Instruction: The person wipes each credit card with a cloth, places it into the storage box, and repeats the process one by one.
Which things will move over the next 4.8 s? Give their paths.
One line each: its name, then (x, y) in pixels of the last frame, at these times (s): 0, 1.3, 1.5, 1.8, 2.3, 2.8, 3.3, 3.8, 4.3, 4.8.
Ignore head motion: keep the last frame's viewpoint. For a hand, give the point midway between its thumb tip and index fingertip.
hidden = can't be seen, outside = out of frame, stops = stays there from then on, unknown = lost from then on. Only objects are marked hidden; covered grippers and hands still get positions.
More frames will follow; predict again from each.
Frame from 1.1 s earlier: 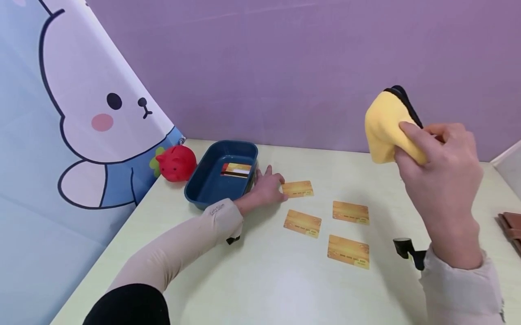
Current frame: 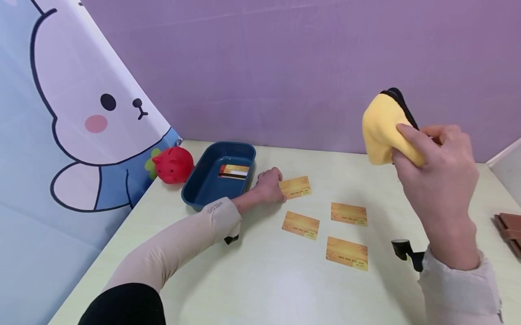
yellow and black cloth: (386, 127) (397, 125) (395, 126) (387, 123) (358, 132) (359, 136) (364, 135) (378, 130) (373, 128) (362, 133)
gold credit card: (296, 188) (314, 124) (320, 120) (326, 128) (338, 139) (340, 141) (337, 141) (328, 132) (330, 133) (340, 141)
left hand: (282, 190) (300, 133) (303, 124) (309, 128) (325, 138) (327, 140) (321, 137) (310, 130) (313, 131) (326, 140)
right hand: (402, 138) (414, 135) (412, 135) (408, 129) (370, 143) (367, 147) (377, 145) (393, 138) (390, 137) (380, 141)

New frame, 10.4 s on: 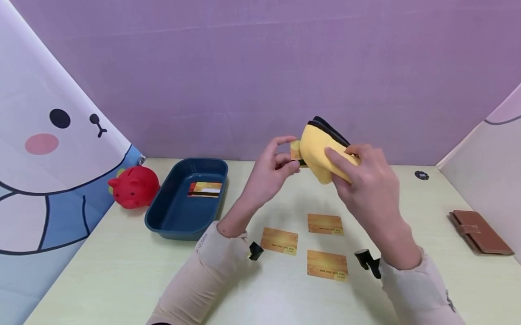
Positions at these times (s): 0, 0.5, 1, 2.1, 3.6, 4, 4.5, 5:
yellow and black cloth: (322, 149) (323, 149) (329, 148) (347, 140) (329, 149) (330, 149) (334, 148) hidden
left hand: (295, 150) (298, 152) (296, 151) (286, 143) (296, 151) stops
right hand: (330, 162) (331, 162) (339, 159) (361, 150) (339, 159) (341, 159) (346, 158) unknown

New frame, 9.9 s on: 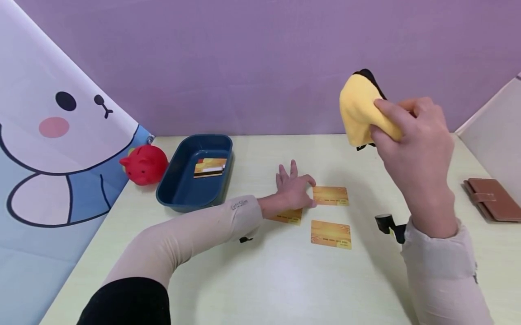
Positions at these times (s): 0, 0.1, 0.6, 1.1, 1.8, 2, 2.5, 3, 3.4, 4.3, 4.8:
yellow and black cloth: (361, 109) (362, 109) (361, 109) (361, 110) (362, 110) (364, 110) (370, 101) (346, 108) (337, 109) (345, 114) (364, 108)
gold credit card: (331, 196) (331, 196) (330, 194) (332, 194) (333, 195) (331, 191) (318, 132) (318, 122) (319, 120) (321, 120) (314, 113)
left hand: (314, 196) (314, 196) (314, 195) (315, 194) (320, 196) (320, 187) (306, 139) (303, 120) (308, 122) (305, 120) (295, 114)
right hand: (379, 114) (380, 114) (379, 115) (379, 116) (379, 115) (382, 114) (392, 105) (364, 112) (351, 117) (354, 122) (376, 115)

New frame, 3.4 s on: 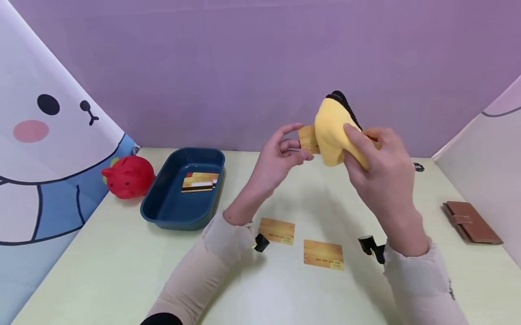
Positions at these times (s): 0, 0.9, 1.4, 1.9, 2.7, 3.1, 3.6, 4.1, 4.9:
yellow and black cloth: (335, 128) (341, 133) (360, 129) (337, 134) (332, 138) (353, 134) (357, 133) (364, 130) (347, 132)
left hand: (305, 139) (303, 137) (293, 131) (304, 141) (306, 143) (297, 135) (295, 136) (291, 136) (298, 135)
right hand: (348, 137) (350, 141) (371, 136) (348, 143) (341, 148) (363, 140) (369, 139) (376, 135) (359, 140)

